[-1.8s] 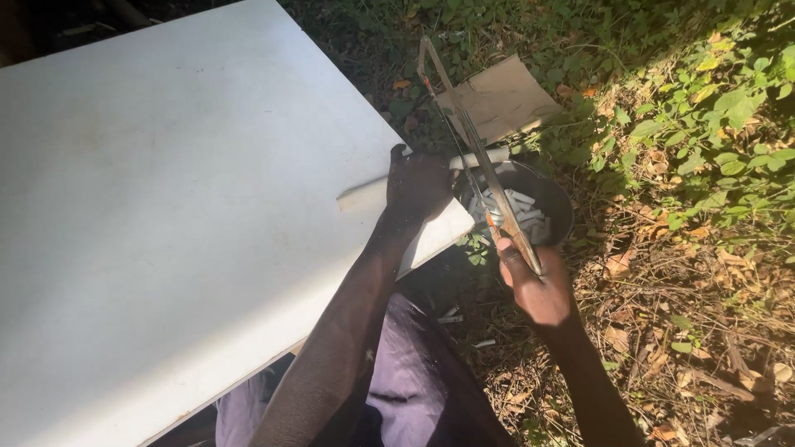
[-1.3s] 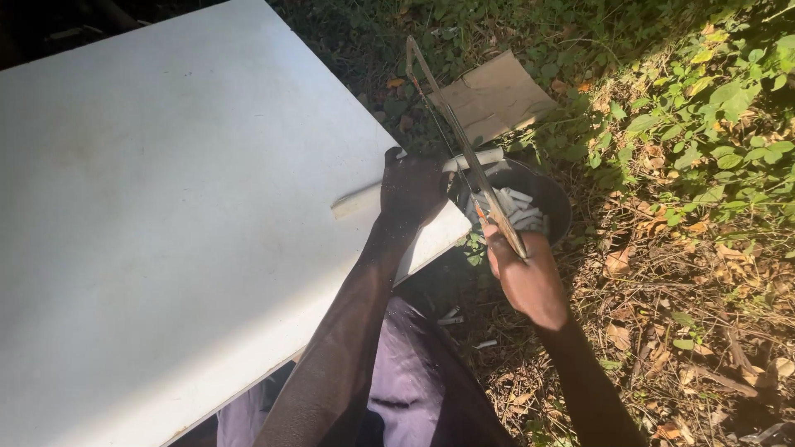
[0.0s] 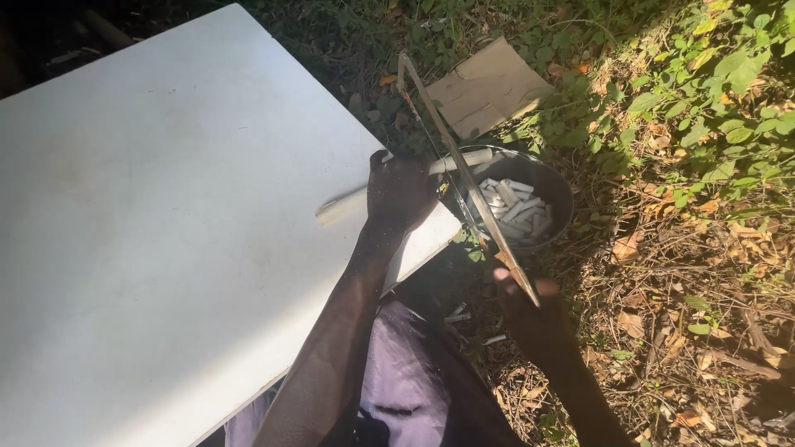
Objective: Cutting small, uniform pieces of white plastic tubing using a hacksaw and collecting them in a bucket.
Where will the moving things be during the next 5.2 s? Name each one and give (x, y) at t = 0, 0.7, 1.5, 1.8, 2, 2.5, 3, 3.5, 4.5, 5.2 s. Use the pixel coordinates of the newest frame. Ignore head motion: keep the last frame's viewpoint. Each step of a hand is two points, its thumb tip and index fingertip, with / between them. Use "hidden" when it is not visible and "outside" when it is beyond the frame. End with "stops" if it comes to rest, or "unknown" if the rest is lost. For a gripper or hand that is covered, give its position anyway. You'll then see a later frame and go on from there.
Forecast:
metal hacksaw: (463, 180) (442, 157) (445, 159) (467, 180) (455, 147) (439, 142) (461, 198) (466, 200) (475, 205) (442, 144)
long white plastic tube: (404, 183) (398, 180) (393, 182) (394, 183) (394, 184) (397, 185) (394, 187) (395, 183) (384, 189) (327, 170)
left hand: (433, 173)/(427, 164) (431, 172)/(424, 171) (436, 168)/(427, 164) (429, 177)/(429, 160) (431, 179)/(429, 169) (433, 180)/(428, 171) (431, 182)/(427, 170) (431, 173)/(430, 166) (432, 173)/(427, 172) (375, 159)/(377, 141)
right hand: (497, 274)/(511, 299) (471, 260)/(471, 267) (475, 266)/(458, 258) (499, 290)/(498, 316) (485, 250)/(496, 287) (458, 243)/(464, 227) (485, 291)/(485, 268) (501, 293)/(500, 304) (508, 301)/(511, 317) (470, 210)/(480, 257)

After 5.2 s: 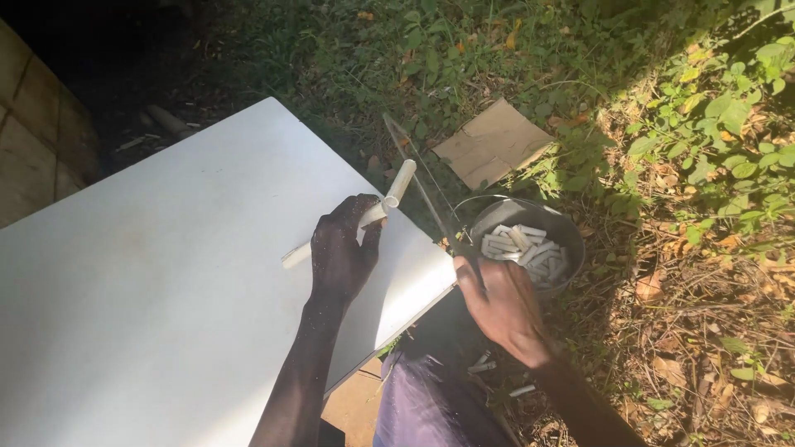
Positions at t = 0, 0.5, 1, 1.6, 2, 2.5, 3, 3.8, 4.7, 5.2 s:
metal hacksaw: (436, 205) (360, 222) (367, 223) (367, 223) (367, 223) (367, 223) (359, 229) (481, 214) (429, 143) (410, 163)
long white plastic tube: (339, 232) (291, 279) (318, 258) (339, 258) (365, 252) (344, 251) (351, 254) (365, 235) (401, 238) (389, 290)
short white tube piece: (401, 181) (334, 201) (419, 243) (537, 359) (562, 266) hidden hidden hidden hidden hidden
left hand: (379, 220)/(380, 206) (340, 243)/(329, 236) (387, 258)/(387, 242) (383, 249)/(389, 220) (383, 244)/(388, 226) (356, 251)/(360, 212) (316, 281)/(319, 256) (352, 254)/(344, 241) (423, 247)/(417, 215) (401, 257)/(417, 232)
right hand: (461, 261)/(476, 303) (366, 282)/(394, 281) (410, 252)/(399, 241) (531, 341)/(527, 350) (558, 270)/(562, 275) (433, 306)/(425, 263) (399, 301)/(394, 286) (532, 220)/(527, 219) (420, 212)/(427, 231) (422, 233)/(420, 236)

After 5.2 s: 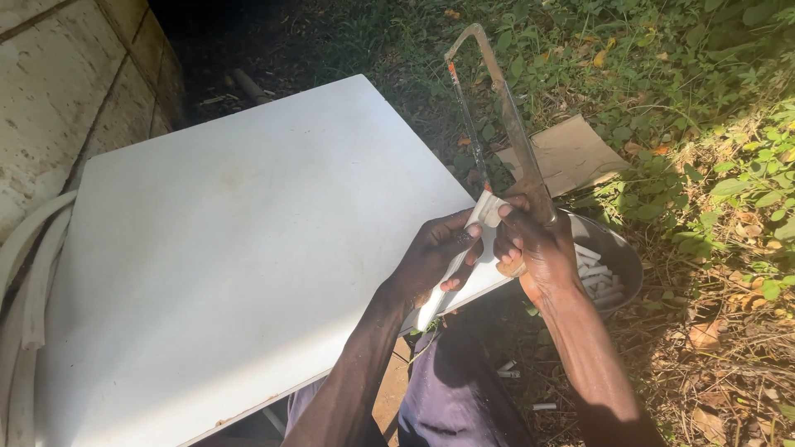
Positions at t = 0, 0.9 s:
metal hacksaw: (503, 147) (566, 190)
long white plastic tube: (460, 258) (460, 228)
right hand: (501, 212)/(498, 215) (558, 231)/(542, 245)

